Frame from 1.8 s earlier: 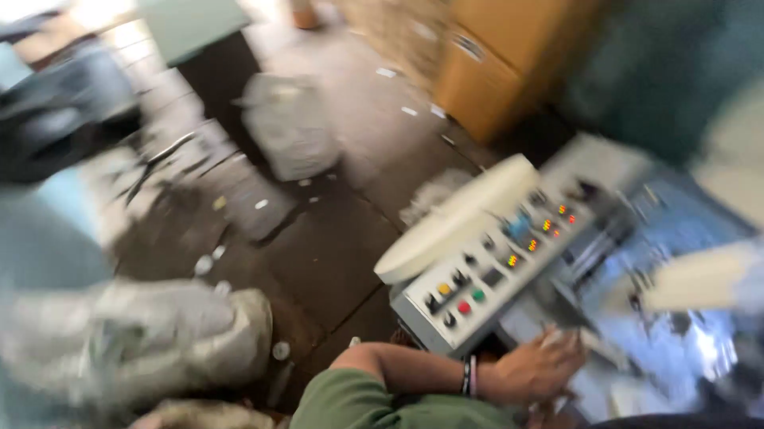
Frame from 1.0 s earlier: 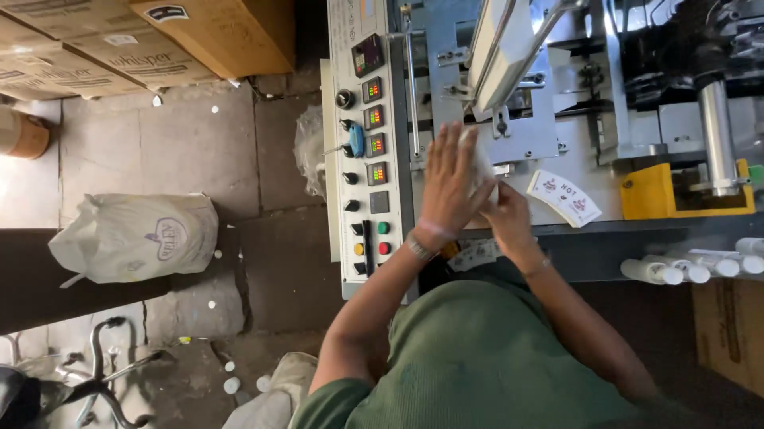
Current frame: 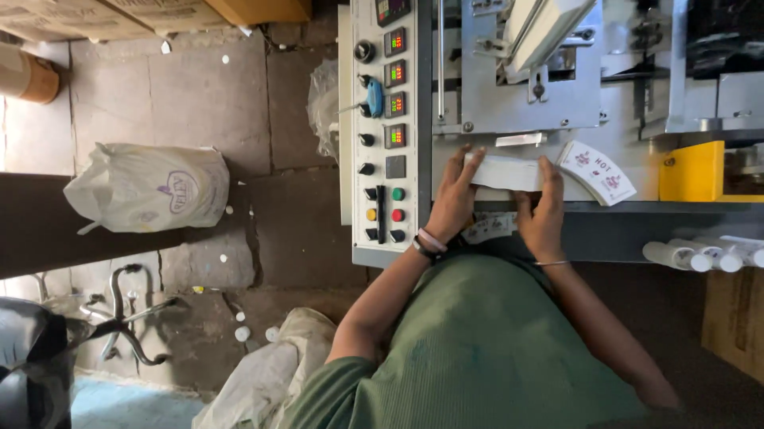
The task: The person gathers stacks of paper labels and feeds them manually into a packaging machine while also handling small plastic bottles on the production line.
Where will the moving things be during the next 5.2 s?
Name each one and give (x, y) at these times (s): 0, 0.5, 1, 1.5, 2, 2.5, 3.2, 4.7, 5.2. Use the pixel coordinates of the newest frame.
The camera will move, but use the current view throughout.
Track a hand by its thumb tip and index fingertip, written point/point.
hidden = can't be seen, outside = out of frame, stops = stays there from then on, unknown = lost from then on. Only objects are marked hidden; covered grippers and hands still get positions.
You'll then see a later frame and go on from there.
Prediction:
thick stack of paper labels: (507, 173) (507, 168) (496, 201) (447, 176) (507, 217) (694, 75) hidden hidden hidden
small bunch of printed paper labels: hidden hidden hidden hidden hidden hidden hidden (515, 186) (535, 179)
left hand: (467, 188)/(481, 147) (463, 183)/(472, 153) (492, 209)/(488, 172) (450, 177)/(430, 157) (496, 210)/(485, 185) (484, 225)/(475, 155) (433, 113)/(433, 104) (535, 171)/(532, 175) (513, 170)/(510, 162)
right hand: (516, 191)/(543, 157) (534, 178)/(559, 144) (517, 210)/(496, 182) (497, 250)/(500, 212) (527, 230)/(527, 215) (673, 130)/(684, 122) (626, 151)/(640, 132) (526, 214)/(534, 203) (572, 192)/(594, 172)

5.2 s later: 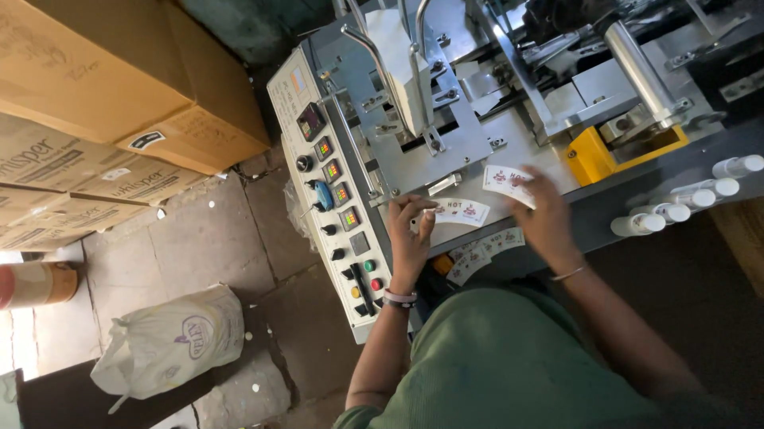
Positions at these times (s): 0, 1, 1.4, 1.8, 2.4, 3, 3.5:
thin stack of printed paper labels: (506, 182) (506, 182) (506, 182) (506, 182) (506, 182) (524, 183) (459, 225)
small bunch of printed paper labels: (457, 211) (432, 211) (432, 211) (461, 208) (477, 210) stops
small bunch of printed paper labels: (511, 185) (469, 214) (464, 216) (404, 207) (447, 220) (469, 210) hidden
left hand: (435, 211)/(434, 205) (479, 211)/(482, 191) (475, 204)/(471, 206) (404, 197)/(403, 188) (441, 214)/(439, 201) (477, 230)/(473, 223) (471, 213)/(470, 196)
right hand: (503, 207)/(511, 185) (480, 250)/(482, 233) (489, 236)/(487, 232) (474, 224)/(474, 215) (463, 254)/(461, 235) (528, 207)/(536, 188) (471, 270)/(471, 247)

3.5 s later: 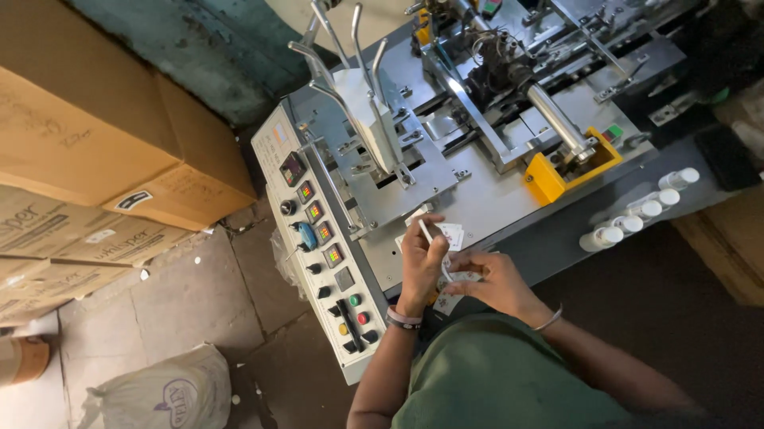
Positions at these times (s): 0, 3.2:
thin stack of printed paper labels: (434, 249) (428, 206)
left hand: (441, 234)/(439, 220) (402, 242)/(393, 229)
right hand: (449, 289)/(447, 268) (437, 205)/(439, 186)

